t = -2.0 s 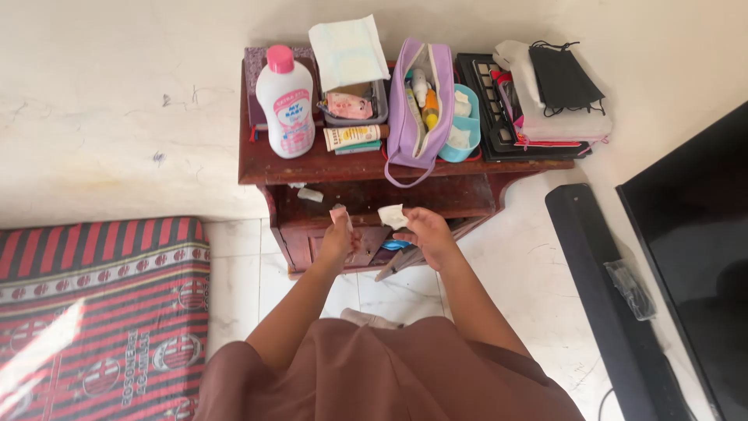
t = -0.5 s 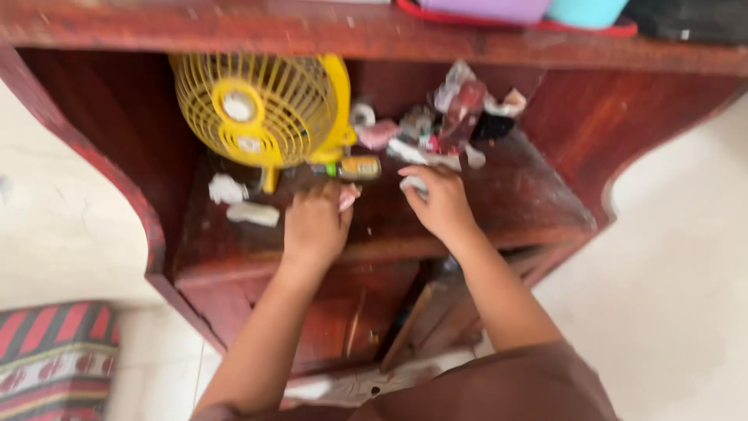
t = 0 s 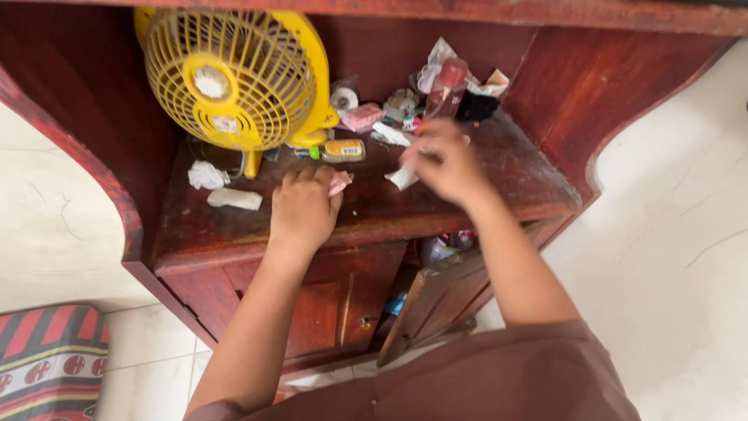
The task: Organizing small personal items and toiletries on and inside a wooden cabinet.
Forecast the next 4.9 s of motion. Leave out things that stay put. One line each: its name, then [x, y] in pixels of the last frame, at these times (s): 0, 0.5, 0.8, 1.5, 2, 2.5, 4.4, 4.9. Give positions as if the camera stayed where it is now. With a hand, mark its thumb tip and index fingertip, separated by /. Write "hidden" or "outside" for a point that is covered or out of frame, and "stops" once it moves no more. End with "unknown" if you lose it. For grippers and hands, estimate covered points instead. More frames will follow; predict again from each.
small flat pink packet: [339, 182] [340, 181] [340, 178] [347, 190] [325, 187] [319, 186] hidden hidden
white tissue piece: [402, 177] [402, 177] [402, 177] [406, 177] [408, 177] [377, 164] hidden hidden
clear red bottle with pink cap: [444, 94] [450, 90] [493, 86] [386, 179] [355, 178] [343, 170] hidden hidden
left hand: [337, 189]/[327, 180] [337, 191]/[328, 176] [338, 190]/[328, 175] [385, 220]/[368, 173] [362, 199]/[356, 163] [356, 196]/[348, 164] unknown
right hand: [409, 161]/[412, 153] [432, 107]/[460, 85] [476, 92]/[508, 61] [376, 206]/[399, 140] [417, 175]/[411, 168] [379, 160]/[368, 151] unknown

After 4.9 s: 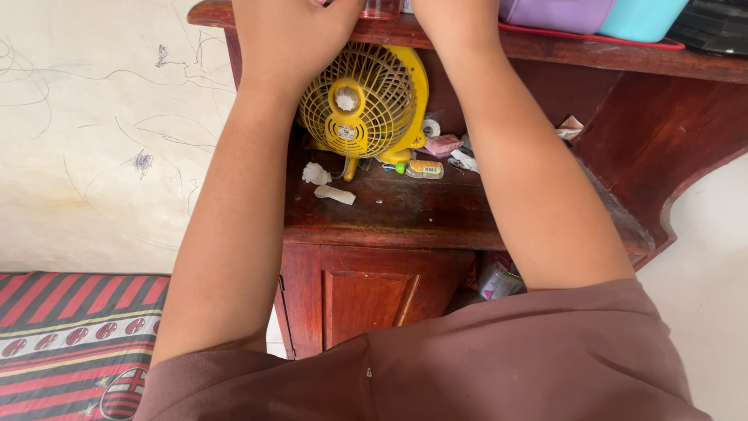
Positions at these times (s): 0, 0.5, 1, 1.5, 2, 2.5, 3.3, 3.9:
small flat pink packet: hidden hidden [340, 178] [368, 188] [366, 172] [365, 172] [380, 192] [344, 172]
white tissue piece: hidden [406, 143] [437, 166] [431, 175] [437, 183] stops
crumpled white tissue ball: [316, 174] [316, 174] [316, 163] [382, 182] [390, 180] [387, 195] [399, 201] [319, 286]
folded white tissue strip: [334, 194] [334, 194] [334, 194] [382, 193] [402, 208] [380, 206] [394, 207] hidden

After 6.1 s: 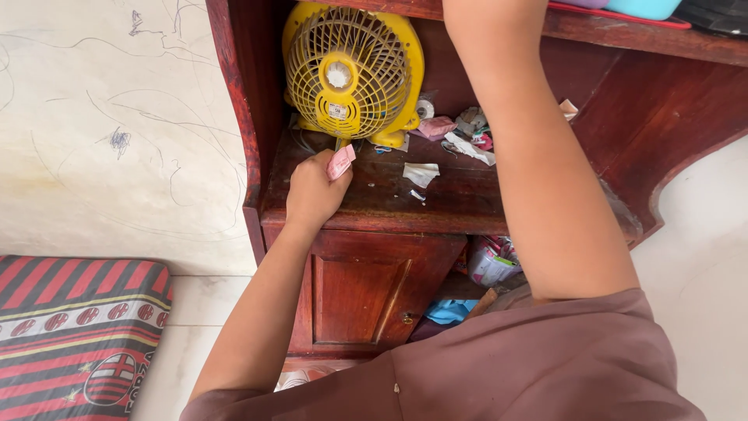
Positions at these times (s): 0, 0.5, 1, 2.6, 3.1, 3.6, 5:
small flat pink packet: [340, 161] [343, 163] [342, 162] [347, 163] [343, 162] [339, 161] [303, 212]
soft pink pouch: [436, 127] [436, 127] [436, 127] [356, 125] hidden hidden hidden
yellow Minion desk fan: [352, 75] [352, 75] [352, 75] [352, 75] [352, 75] [352, 75] [347, 113]
left hand: [346, 171]/[338, 166] [348, 170]/[341, 166] [348, 169]/[339, 166] [347, 171]/[336, 165] [344, 171]/[333, 164] [340, 168]/[329, 164] [342, 203]/[310, 196]

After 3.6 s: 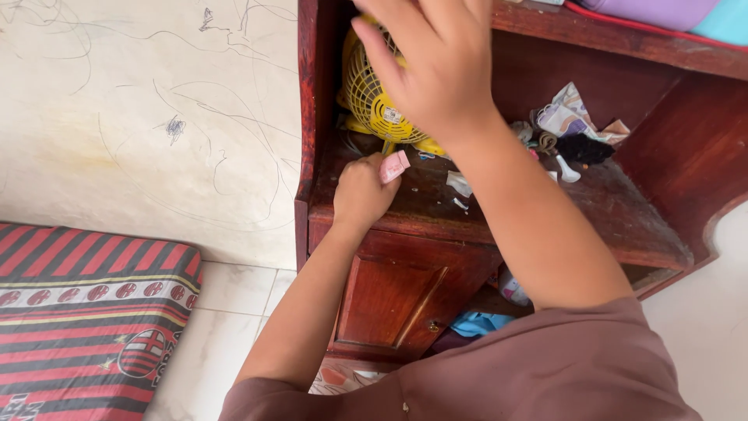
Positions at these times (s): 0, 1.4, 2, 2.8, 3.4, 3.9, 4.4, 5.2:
small flat pink packet: [394, 166] [365, 212] [315, 323] [235, 356] hidden hidden hidden hidden
yellow Minion desk fan: [380, 94] [440, 125] [390, 215] [322, 238] [269, 254] hidden hidden [239, 246]
left hand: [394, 173]/[384, 168] [402, 206]/[373, 197] [412, 326]/[318, 264] [312, 331]/[270, 287] [248, 376]/[214, 289] unknown
right hand: [369, 36]/[376, 25] [488, 155]/[485, 149] [392, 294]/[426, 249] [370, 333]/[380, 282] [362, 179]/[357, 140] [324, 189]/[333, 116] [375, 142]/[350, 120] [393, 124]/[386, 123]

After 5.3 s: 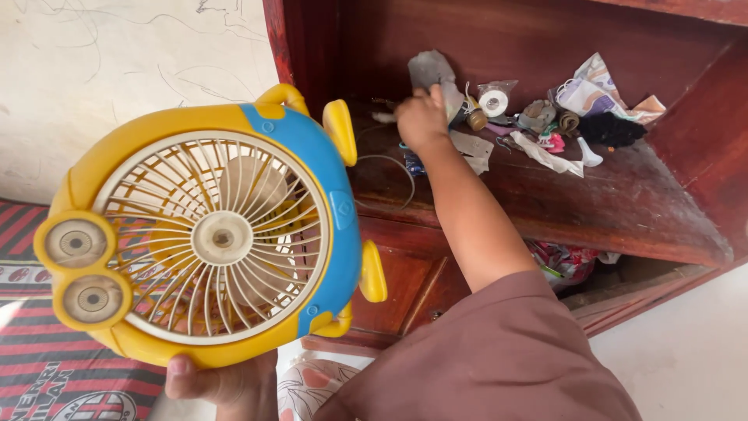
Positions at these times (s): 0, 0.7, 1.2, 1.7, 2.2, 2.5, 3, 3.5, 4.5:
small flat pink packet: hidden hidden hidden hidden hidden hidden outside [171, 414] [196, 390]
yellow Minion desk fan: [208, 234] [228, 229] [222, 226] [221, 230] [204, 244] [170, 279] [143, 328] [193, 367] [230, 362]
plastic bag of colorful bits: [436, 81] [483, 158] stops
left hand: [167, 361]/[181, 269] [193, 347]/[198, 263] [187, 350]/[192, 262] [184, 359]/[187, 273] [158, 373]/[174, 278] [137, 413]/[142, 318] [163, 410]/[107, 384] [219, 389]/[147, 398] [239, 373]/[185, 377]
right hand: [408, 114]/[407, 120] [397, 128]/[385, 120] [422, 60]/[421, 56] [409, 75]/[404, 78] [407, 177]/[419, 164] [266, 272]/[261, 274] [184, 309]/[170, 306] [226, 348]/[216, 338] [245, 367]/[252, 338]

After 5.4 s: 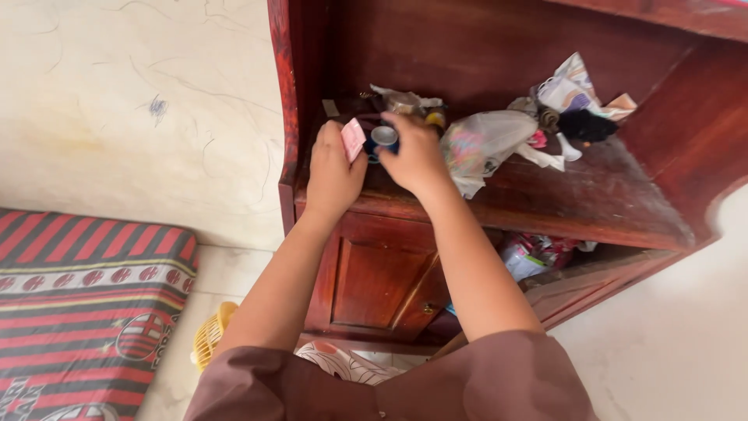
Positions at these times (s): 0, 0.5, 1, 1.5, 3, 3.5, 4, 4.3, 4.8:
small flat pink packet: [352, 139] [352, 139] [309, 253] [281, 327] [310, 342] [385, 168] [336, 133] [338, 134] [353, 135]
small blue jar: [383, 140] [385, 138] [341, 214] [301, 330] hidden hidden hidden hidden hidden
blue foil wrapper: [408, 164] [408, 164] [408, 164] [408, 164] [407, 163] [414, 148] [362, 124] [364, 128] [380, 129]
left hand: [358, 151]/[346, 135] [355, 151]/[345, 137] [327, 221]/[322, 198] [291, 325]/[293, 319] [318, 340]/[311, 330] [401, 162]/[385, 148] [358, 132]/[362, 132] [357, 133]/[361, 139] [371, 136]/[369, 148]
right hand: [381, 149]/[387, 111] [376, 154]/[384, 104] [340, 235]/[352, 184] [300, 340]/[290, 314] [414, 174]/[416, 163] [420, 152]/[418, 148] [428, 148]/[425, 135] [441, 123]/[436, 130] [517, 162]/[527, 147]

